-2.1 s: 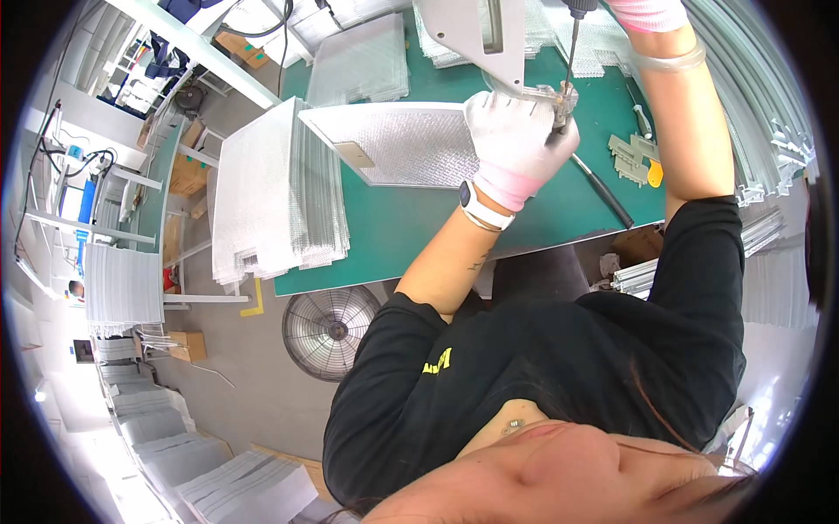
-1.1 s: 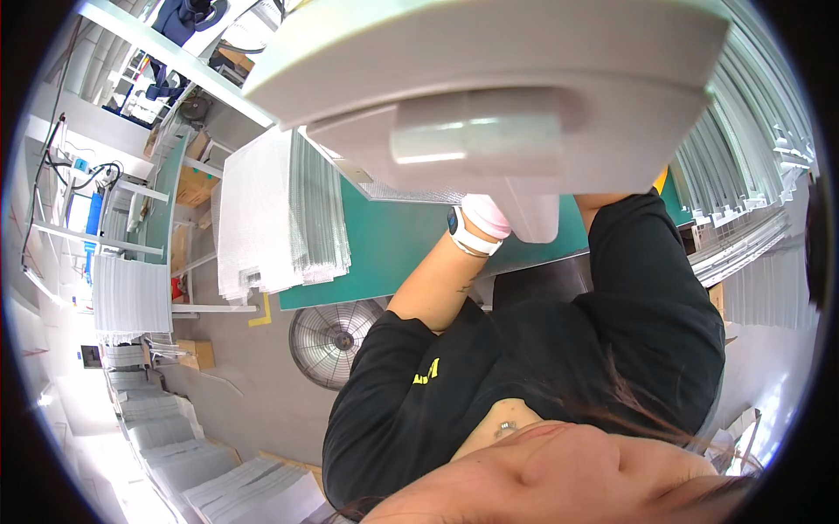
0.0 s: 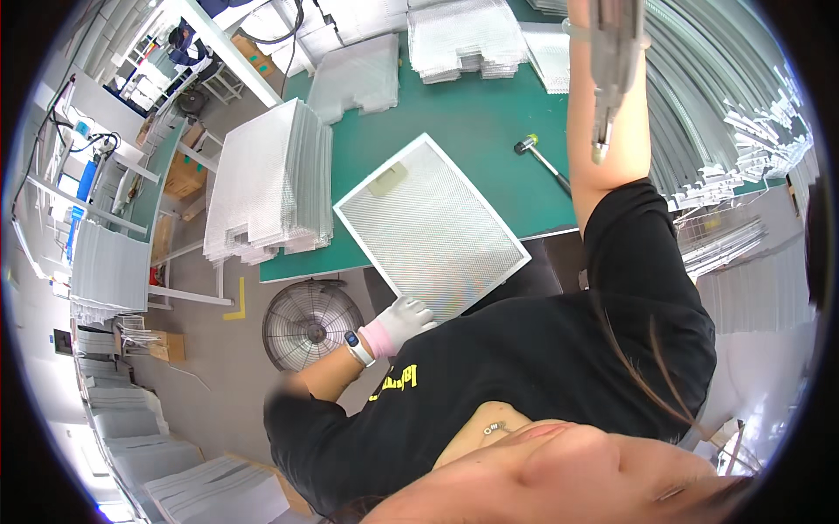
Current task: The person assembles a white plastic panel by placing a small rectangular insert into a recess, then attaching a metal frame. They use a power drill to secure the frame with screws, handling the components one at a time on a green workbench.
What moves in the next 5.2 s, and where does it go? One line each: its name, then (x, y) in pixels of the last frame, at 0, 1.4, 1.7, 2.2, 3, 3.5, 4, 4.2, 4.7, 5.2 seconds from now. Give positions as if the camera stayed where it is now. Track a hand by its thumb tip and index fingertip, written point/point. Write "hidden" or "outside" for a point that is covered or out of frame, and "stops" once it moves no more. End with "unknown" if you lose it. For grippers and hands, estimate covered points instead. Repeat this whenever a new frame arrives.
orange power drill with gray screw feeder: (613, 46) (466, 40) (442, 50) (456, 48) (469, 52) (492, 51) (487, 56) (476, 63) (483, 59) (489, 60)
left hand: (425, 332)/(426, 322) (388, 117)/(405, 77) (377, 85)/(413, 72) (394, 66)/(417, 45) (431, 18)/outside (458, 14)/outside (458, 35)/outside (443, 11)/outside (451, 4)/outside (473, 21)/outside

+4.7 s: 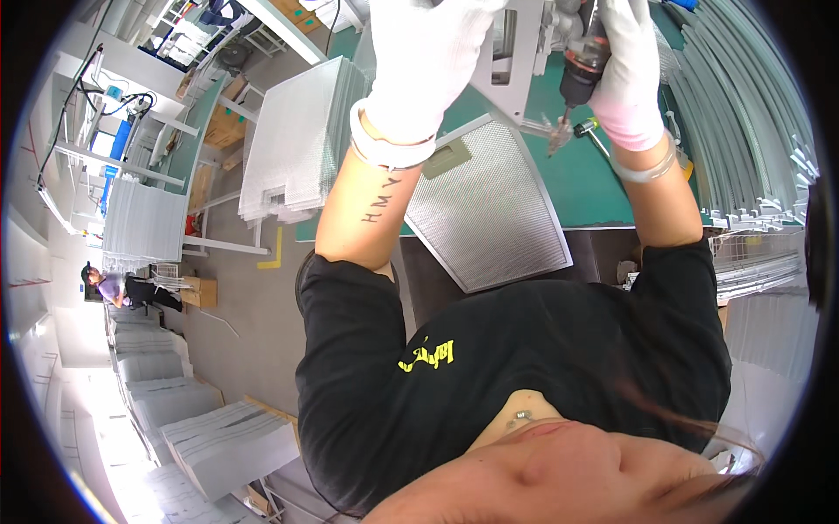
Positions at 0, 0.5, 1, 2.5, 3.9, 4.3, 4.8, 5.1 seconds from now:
orange power drill with gray screw feeder: (545, 39) (552, 41) (556, 46) hidden (553, 17) (539, 13) (532, 26) (627, 66)
left hand: outside outside (520, 23)/outside (494, 27)/outside (494, 83)/(503, 51) (455, 40)/(487, 18) (449, 79)/(505, 47) (487, 137)/(481, 51)

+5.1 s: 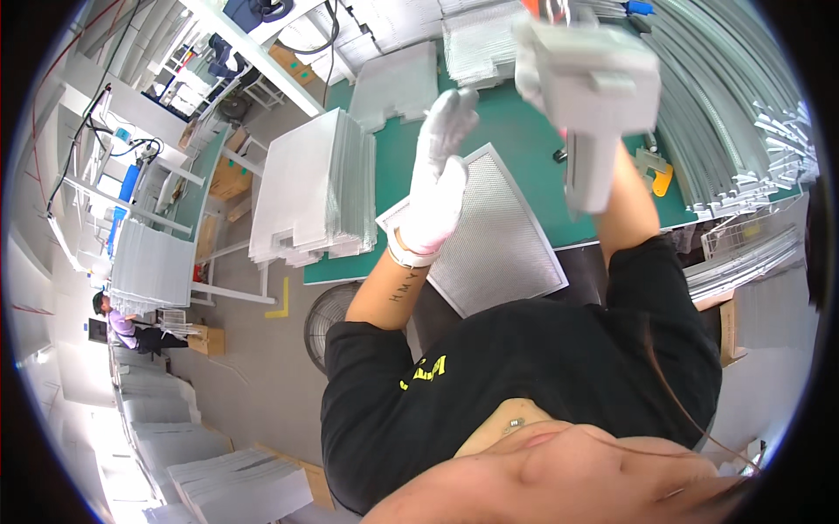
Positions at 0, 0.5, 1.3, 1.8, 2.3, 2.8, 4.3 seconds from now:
orange power drill with gray screw feeder: (583, 85) (568, 95) (563, 116) (559, 121) (546, 151) (561, 199) (583, 153)
left hand: (464, 167)/(455, 94) (591, 195)/(603, 158) (658, 164)/(668, 187) (632, 186)/(639, 201) (664, 168)/(654, 153) (649, 114)/(653, 63) (598, 203)/(599, 185)
right hand: (573, 19)/(528, 21) (582, 131)/(525, 141) (581, 187)/(519, 210) (582, 189)/(517, 210) (588, 146)/(528, 153) (576, 135)/(514, 144) (597, 232)/(592, 241)

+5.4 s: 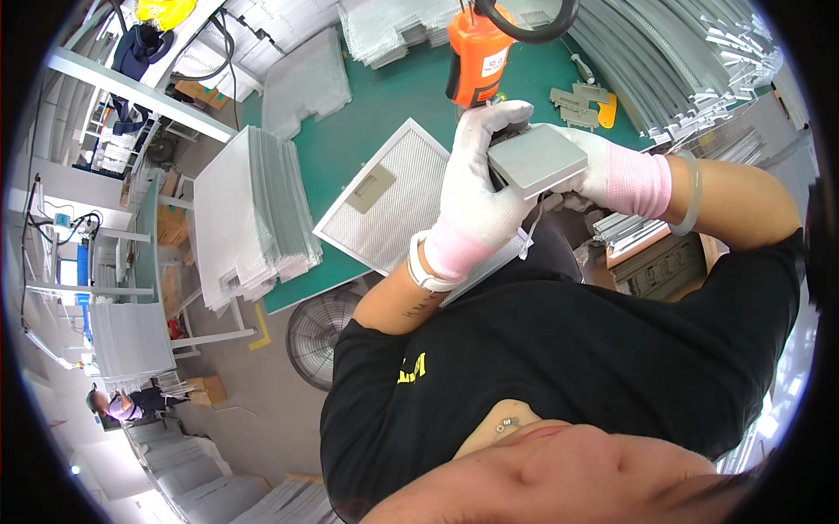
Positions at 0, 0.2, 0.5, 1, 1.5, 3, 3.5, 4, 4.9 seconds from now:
orange power drill with gray screw feeder: (509, 121) (502, 123) (497, 123) (480, 111) (492, 108) (476, 101) (486, 111) stops
left hand: (541, 173)/(522, 115) (533, 166)/(508, 112) (526, 162)/(502, 111) (490, 150)/(497, 119) (510, 154)/(504, 119) (508, 150)/(496, 120) (526, 155)/(504, 124) (497, 152)/(489, 121) (494, 157)/(491, 121)
right hand: (536, 183)/(513, 160) (530, 184)/(510, 161) (521, 180)/(507, 156) (522, 178)/(502, 173) (529, 170)/(513, 180) (543, 201)/(554, 170) (535, 172)/(531, 184) (522, 168)/(512, 172) (524, 177)/(505, 169)

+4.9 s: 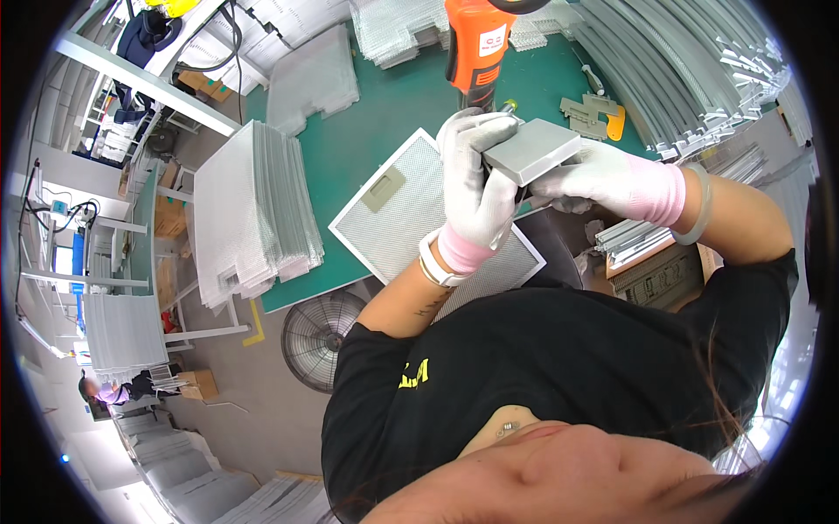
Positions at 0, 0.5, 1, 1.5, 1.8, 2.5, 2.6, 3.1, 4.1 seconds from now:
orange power drill with gray screw feeder: (502, 115) (499, 119) (513, 115) (504, 114) (508, 112) (488, 113) (494, 116) (480, 118) (477, 121)
left hand: (510, 166)/(510, 129) (504, 166)/(505, 128) (514, 166)/(518, 127) (507, 154)/(506, 122) (515, 159)/(514, 121) (503, 147)/(499, 126) (502, 144)/(500, 128) (475, 142)/(478, 129) (498, 154)/(485, 134)
right hand: (540, 189)/(519, 178) (535, 184)/(519, 179) (524, 170)/(509, 158) (529, 174)/(525, 172) (523, 179)/(516, 174) (538, 173)/(531, 140) (525, 169)/(513, 134) (578, 139)/(565, 133) (513, 206)/(518, 159)

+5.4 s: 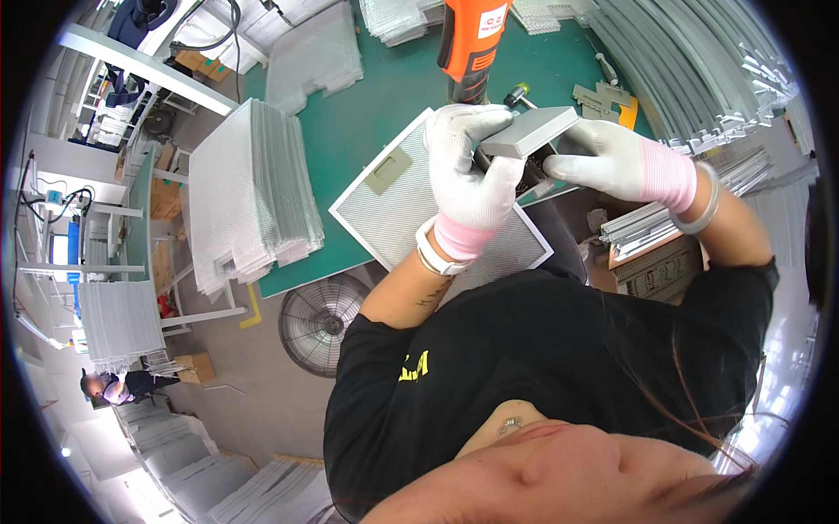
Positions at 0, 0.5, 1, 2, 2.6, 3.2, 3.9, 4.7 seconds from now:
orange power drill with gray screw feeder: (496, 105) (504, 111) (508, 108) (494, 99) (504, 90) (507, 79) (506, 106) (507, 95)
left hand: (518, 150)/(503, 124) (526, 159)/(511, 133) (539, 167)/(508, 120) (520, 141)/(487, 95) (519, 145)/(521, 91) (511, 122)/(512, 77) (502, 130)/(518, 117) (504, 205)/(516, 159)
right hand: (548, 165)/(543, 141) (540, 186)/(524, 188) (519, 151)/(513, 157) (510, 155)/(507, 148) (513, 142)/(512, 144) (540, 160)/(525, 148) (537, 201)/(505, 120) (542, 208)/(535, 138)

